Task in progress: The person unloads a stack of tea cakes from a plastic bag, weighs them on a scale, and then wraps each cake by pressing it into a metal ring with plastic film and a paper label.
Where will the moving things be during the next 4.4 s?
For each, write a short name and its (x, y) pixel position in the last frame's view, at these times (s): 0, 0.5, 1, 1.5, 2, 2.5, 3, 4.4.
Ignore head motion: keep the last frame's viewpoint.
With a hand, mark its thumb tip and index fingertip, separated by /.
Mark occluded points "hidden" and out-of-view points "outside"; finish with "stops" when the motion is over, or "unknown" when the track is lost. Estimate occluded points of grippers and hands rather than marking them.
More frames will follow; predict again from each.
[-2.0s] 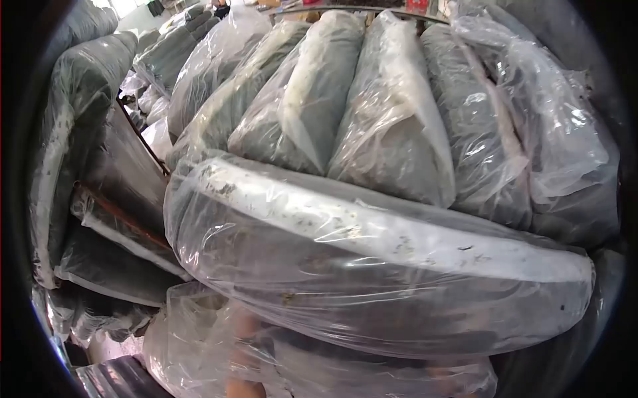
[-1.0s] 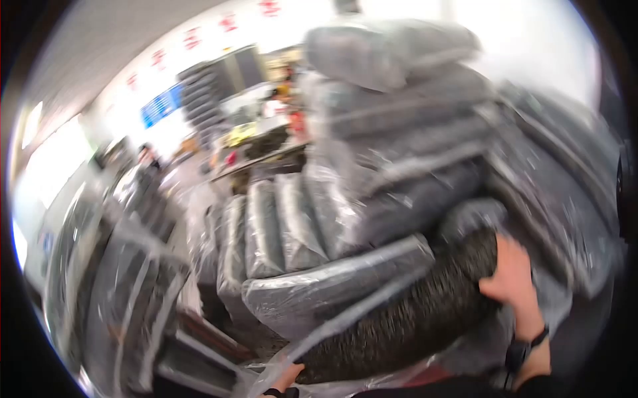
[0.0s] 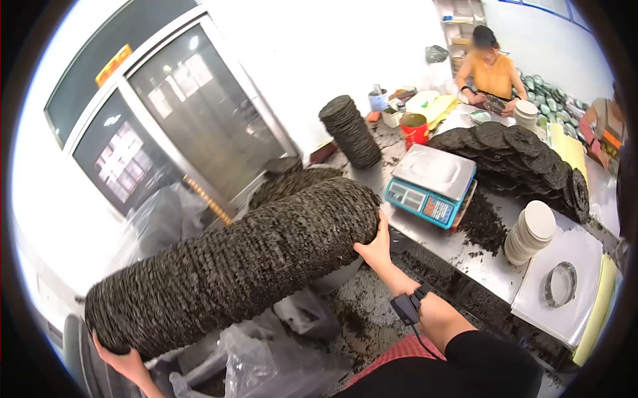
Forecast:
long stack of dark tea cakes: (237, 267) (281, 130) (349, 80) (360, 98) (351, 102) (354, 96) (357, 96) (376, 116)
left hand: (123, 348)/(93, 332) (213, 82)/(216, 47) (335, 26)/(349, 8) (345, 51)/(357, 34) (329, 62)/(337, 45) (337, 66)/(342, 49) (329, 75)/(335, 60) (358, 186)/(351, 187)
right hand: (354, 243)/(378, 211) (375, 175)/(396, 171) (384, 155)/(398, 163) (382, 165)/(397, 177) (373, 161)/(386, 169) (375, 117)/(377, 116) (381, 103)/(382, 106) (349, 149)/(344, 134)

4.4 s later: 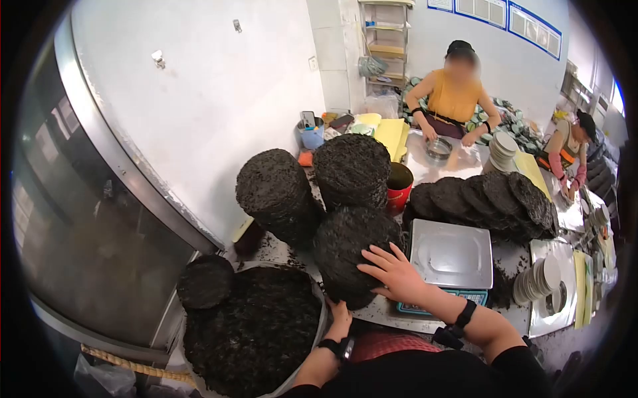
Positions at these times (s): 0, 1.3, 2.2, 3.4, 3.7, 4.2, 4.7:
round dark tea cake: hidden (468, 250) (489, 211) hidden hidden hidden hidden
round dark tea cake: hidden (369, 236) (484, 252) (515, 202) (508, 191) stops
round dark tea cake with hole: hidden hidden (382, 241) (382, 241) (483, 244) (483, 244) (491, 252)
left hand: (344, 294)/(326, 291) (344, 239)/(329, 227) (474, 207)/(469, 200) (354, 251)/(335, 238) (331, 256)/(307, 256) (349, 252)/(317, 245) (408, 248)/(402, 227)
right hand: (375, 290)/(362, 265) (492, 250)/(485, 248) (501, 230)/(498, 224) (531, 219)/(530, 215) (491, 283)/(495, 255) (488, 263)/(499, 247) (491, 269)/(502, 251)

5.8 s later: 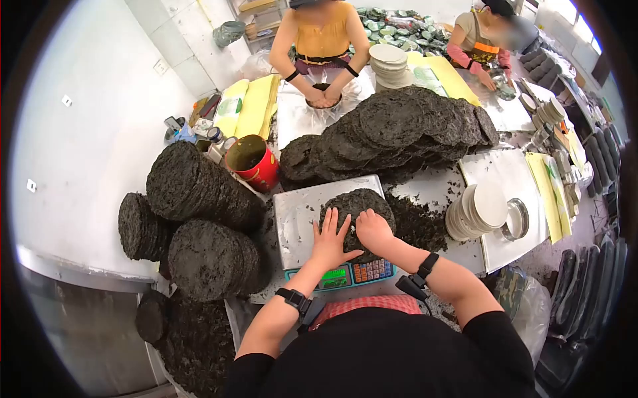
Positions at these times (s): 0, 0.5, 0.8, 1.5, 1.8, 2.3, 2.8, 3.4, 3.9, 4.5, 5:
round dark tea cake with hole: (357, 225) (354, 227) (363, 222) (321, 144) stops
round dark tea cake with hole: (204, 261) (204, 261) (204, 261) (227, 251) (292, 236) (326, 230) (323, 230) (417, 176) (331, 186) (304, 211) (306, 220)
round dark tea cake: hidden hidden hidden hidden (208, 259) (208, 259) (206, 259) (322, 221) (344, 222) stops
left hand: (359, 253)/(348, 216) (323, 245)/(304, 213) (188, 264)/(160, 256) (213, 289)/(203, 290) (286, 277)/(284, 282) (208, 261)/(179, 251) (191, 270)/(170, 271) (340, 261)/(332, 230) (321, 209)/(328, 191) (283, 228)/(297, 213) (283, 240)/(296, 225)
right hand: (361, 233)/(362, 222) (426, 213)/(432, 202) (389, 235)/(406, 220) (310, 248)/(300, 229) (372, 216)/(378, 196) (427, 254)/(430, 247) (358, 232)/(366, 208) (439, 193)/(442, 186) (345, 208)/(348, 181) (438, 190)/(434, 185) (433, 236)/(431, 227)

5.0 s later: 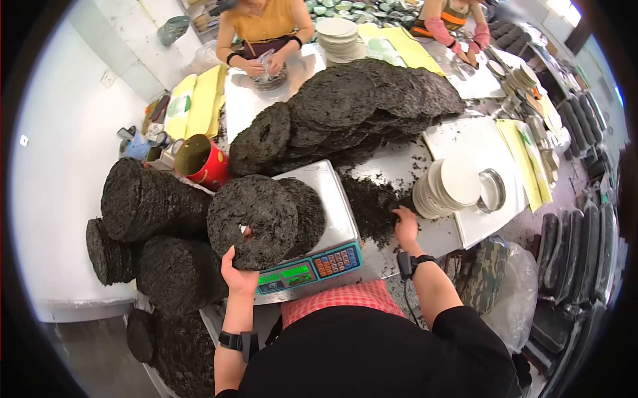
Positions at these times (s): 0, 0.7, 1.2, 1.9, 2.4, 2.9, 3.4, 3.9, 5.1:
round dark tea cake with hole: (252, 223) (222, 249) (279, 209) (503, 276) (536, 222) (514, 138) stops
left hand: (231, 248)/(243, 230) (205, 279)/(210, 255) (258, 226)/(245, 213) (469, 268)/(469, 252) (470, 232)/(471, 218) (471, 228)/(472, 213) (477, 230)/(476, 217) (485, 310)/(478, 310) (475, 228)/(470, 219)
right hand: (400, 218)/(396, 208) (335, 204)/(336, 185) (304, 215)/(320, 202) (509, 288)/(515, 282) (540, 237)/(542, 234) (526, 158)/(525, 159) (517, 165)/(515, 162) (542, 266)/(541, 267) (522, 207)/(518, 198)

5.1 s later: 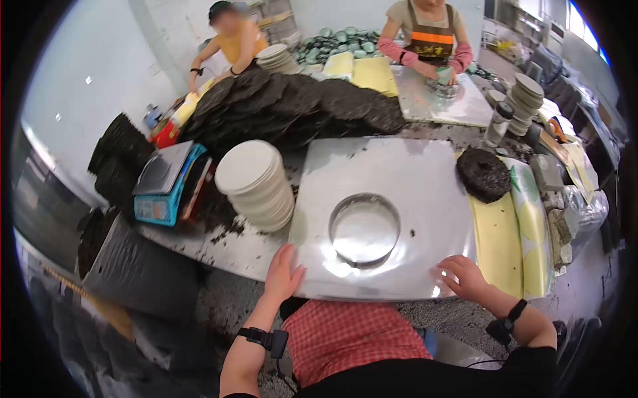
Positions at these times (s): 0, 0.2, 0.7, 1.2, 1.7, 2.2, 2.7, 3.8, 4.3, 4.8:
left hand: (301, 270)/(292, 250) (302, 266)/(291, 242) (299, 263)/(286, 239) (302, 265)/(295, 243) (304, 265)/(296, 243) (302, 250)/(295, 256) (295, 247)/(290, 254) (314, 292)/(315, 278) (420, 292)/(428, 246) (382, 215)/(379, 160)
right hand: (445, 286)/(440, 267) (458, 296)/(462, 269) (457, 293)/(456, 268) (447, 298)/(452, 271) (444, 294)/(449, 267) (464, 263)/(477, 252) (464, 250)/(476, 240) (384, 237)/(396, 209) (401, 356)/(421, 299) (401, 207)/(374, 175)

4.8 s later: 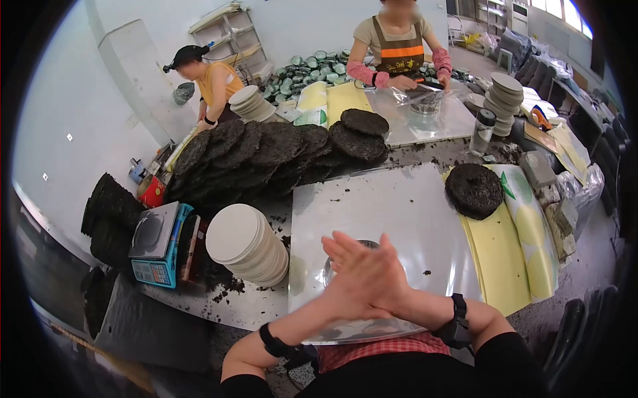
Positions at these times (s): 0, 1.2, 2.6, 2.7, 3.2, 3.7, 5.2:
round dark tea cake: (364, 122) (378, 125) (385, 141) (389, 141) (385, 148) stops
left hand: (374, 277)/(363, 223) (369, 136)/(355, 133) (364, 144)/(362, 142) (366, 144)/(364, 141) (360, 152)/(358, 151) (362, 154)/(359, 152) (311, 292)/(311, 289)
right hand: (392, 270)/(361, 239) (435, 246)/(433, 239) (436, 245)/(434, 240) (437, 246)/(434, 241) (435, 248)/(433, 242) (435, 250)/(432, 245) (505, 255)/(507, 246)

